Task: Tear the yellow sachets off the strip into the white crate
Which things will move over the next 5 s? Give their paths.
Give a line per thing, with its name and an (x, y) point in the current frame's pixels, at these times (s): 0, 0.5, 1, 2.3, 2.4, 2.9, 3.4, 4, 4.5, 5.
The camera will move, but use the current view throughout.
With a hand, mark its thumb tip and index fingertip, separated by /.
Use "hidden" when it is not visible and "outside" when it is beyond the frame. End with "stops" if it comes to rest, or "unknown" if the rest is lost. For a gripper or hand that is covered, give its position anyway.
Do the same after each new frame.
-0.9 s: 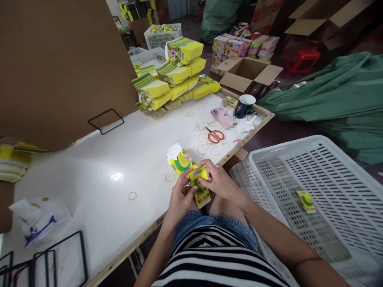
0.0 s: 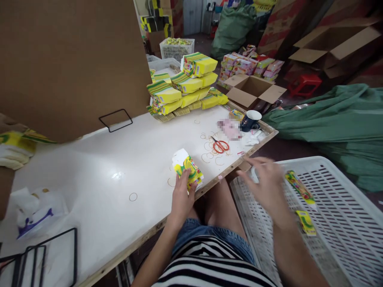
small yellow-green carton: (299, 187) (291, 198) stops
small yellow-green carton: (189, 171) (188, 171) (191, 176) (202, 182) (204, 185) (209, 193) (209, 190) (213, 192) (219, 189) (223, 192)
left hand: (196, 183)/(192, 170) (194, 184)/(194, 172) (181, 182)/(176, 171) (197, 184)/(184, 167) (198, 188)/(188, 166) (202, 193)/(188, 167) (206, 191)/(202, 174) (209, 192)/(204, 174) (217, 189)/(212, 172) (217, 192)/(212, 173)
right hand: (238, 170)/(241, 159) (198, 177)/(195, 172) (200, 173)/(200, 172) (203, 183)/(205, 165) (206, 183)/(204, 164) (208, 176)/(203, 163) (209, 184)/(204, 172) (215, 178)/(208, 172) (217, 182)/(215, 171) (226, 179)/(219, 174)

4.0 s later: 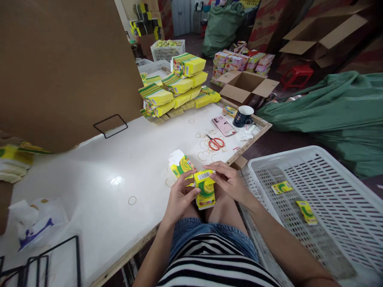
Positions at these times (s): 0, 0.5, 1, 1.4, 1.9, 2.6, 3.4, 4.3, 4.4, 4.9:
small yellow-green carton: (205, 190) (210, 187) (213, 190) (213, 187) (227, 181) (295, 204) stops
small yellow-green carton: (183, 166) (183, 166) (183, 166) (183, 166) (183, 166) (185, 169) (195, 185) (205, 195) (205, 196) (203, 189)
left hand: (203, 190)/(198, 173) (211, 187)/(206, 170) (211, 189)/(206, 171) (213, 187)/(207, 170) (214, 184)/(209, 168) (194, 184)/(190, 170) (189, 181)/(192, 175) (200, 194)/(187, 171) (201, 193)/(194, 173) (202, 189)/(199, 173)
right hand: (209, 176)/(202, 170) (212, 180)/(209, 169) (219, 176)/(213, 172) (213, 180)/(214, 170) (239, 169)/(235, 168) (196, 173)/(194, 172) (198, 184)/(198, 183) (205, 177)/(202, 175) (206, 174)/(202, 165) (203, 182)/(202, 171)

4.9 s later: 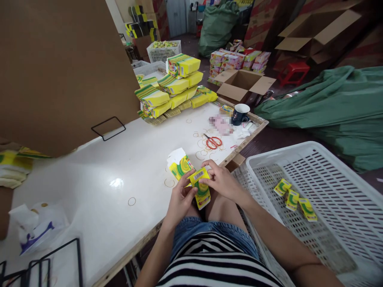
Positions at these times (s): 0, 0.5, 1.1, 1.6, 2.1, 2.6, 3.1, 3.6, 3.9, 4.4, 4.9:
small yellow-green carton: (201, 188) (202, 187) (275, 165) (295, 189) stops
small yellow-green carton: (181, 167) (181, 167) (184, 169) (183, 167) (189, 183) (193, 173) (200, 184) (197, 181) (198, 187) (198, 186) (204, 181)
left hand: (199, 188)/(196, 172) (201, 187)/(197, 171) (195, 182)/(190, 167) (194, 184)/(187, 169) (184, 188)/(191, 182) (193, 178)/(180, 167) unknown
right hand: (201, 181)/(199, 170) (204, 180)/(202, 169) (249, 161)/(252, 152) (194, 171)/(191, 168) (195, 182)/(196, 179) (198, 177)/(200, 175) (193, 174)/(191, 170) (198, 168)/(193, 167) (198, 181)/(195, 169) (199, 178)/(196, 167) (208, 179)/(207, 180)

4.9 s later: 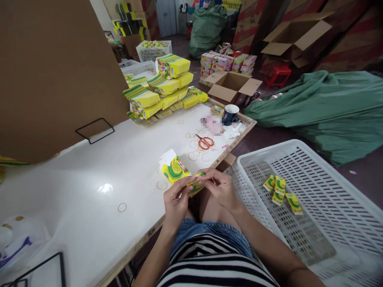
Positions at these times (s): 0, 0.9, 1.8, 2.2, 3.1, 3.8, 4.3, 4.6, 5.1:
small yellow-green carton: (196, 184) (264, 183) stops
small yellow-green carton: (175, 169) (175, 170) (183, 186) (187, 190) (194, 191) (201, 188) (260, 184) (247, 172) (247, 172)
small yellow-green carton: hidden hidden hidden (170, 170) (170, 170) (170, 170) (175, 171) (177, 178) (184, 188)
left hand: (192, 186)/(194, 180) (185, 186)/(188, 179) (180, 186)/(183, 181) (184, 191)/(177, 175) (191, 191)/(189, 175) (196, 187)/(192, 174) (185, 185)/(183, 172) (170, 183)/(164, 172) (180, 185)/(182, 177)
right hand: (200, 181)/(199, 182) (183, 173)/(180, 166) (186, 185)/(188, 182) (191, 185)/(187, 171) (197, 183)/(192, 174) (206, 176)/(203, 176) (186, 175)/(184, 170) (188, 174)/(189, 172) (189, 184)/(188, 180)

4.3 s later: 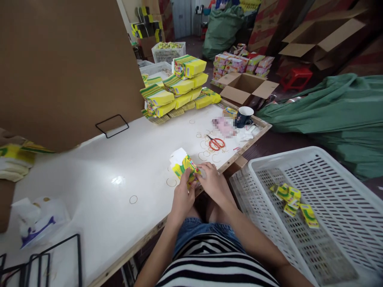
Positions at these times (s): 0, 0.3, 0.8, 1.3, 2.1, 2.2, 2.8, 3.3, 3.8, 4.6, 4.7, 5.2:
small yellow-green carton: (273, 188) (260, 174) stops
small yellow-green carton: (186, 167) (190, 174) (196, 184) (198, 184) (202, 188) (203, 187) (208, 188) (295, 177) (279, 173) stops
small yellow-green carton: hidden hidden hidden hidden (184, 165) (184, 165) (184, 165) (186, 167) (191, 173) (196, 178) (202, 182) (210, 200)
left hand: (194, 182)/(193, 169) (182, 178)/(175, 168) (192, 181)/(193, 173) (196, 185)/(185, 168) (201, 186)/(196, 174) (202, 188)/(198, 173) (205, 184)/(199, 172) (196, 182)/(195, 170) (182, 179)/(176, 168) (195, 179)/(181, 167) (198, 184)/(187, 168) (203, 195)/(193, 172)
right hand: (197, 173)/(195, 168) (199, 171)/(200, 170) (200, 181)/(199, 178) (202, 182)/(200, 166) (205, 181)/(200, 172) (206, 181)/(201, 171) (211, 174)/(207, 172) (201, 171)/(200, 166) (199, 172)/(199, 169) (201, 180)/(202, 168) unknown

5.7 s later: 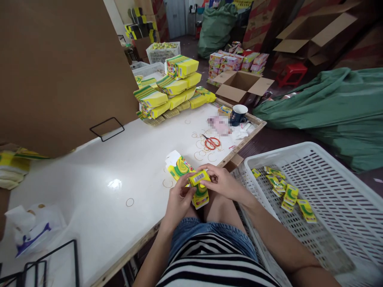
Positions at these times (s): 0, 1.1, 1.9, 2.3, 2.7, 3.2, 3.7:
small yellow-green carton: (200, 189) hidden (301, 198) stops
small yellow-green carton: (179, 167) (182, 171) (185, 173) (195, 176) (193, 189) (191, 195) (185, 193)
left hand: (198, 188)/(195, 175) (192, 184)/(187, 170) (173, 178)/(171, 169) (191, 180)/(191, 170) (185, 186)/(195, 181) (184, 184)/(192, 180) (188, 183)/(193, 177)
right hand: (201, 182)/(196, 173) (256, 162)/(261, 157) unknown

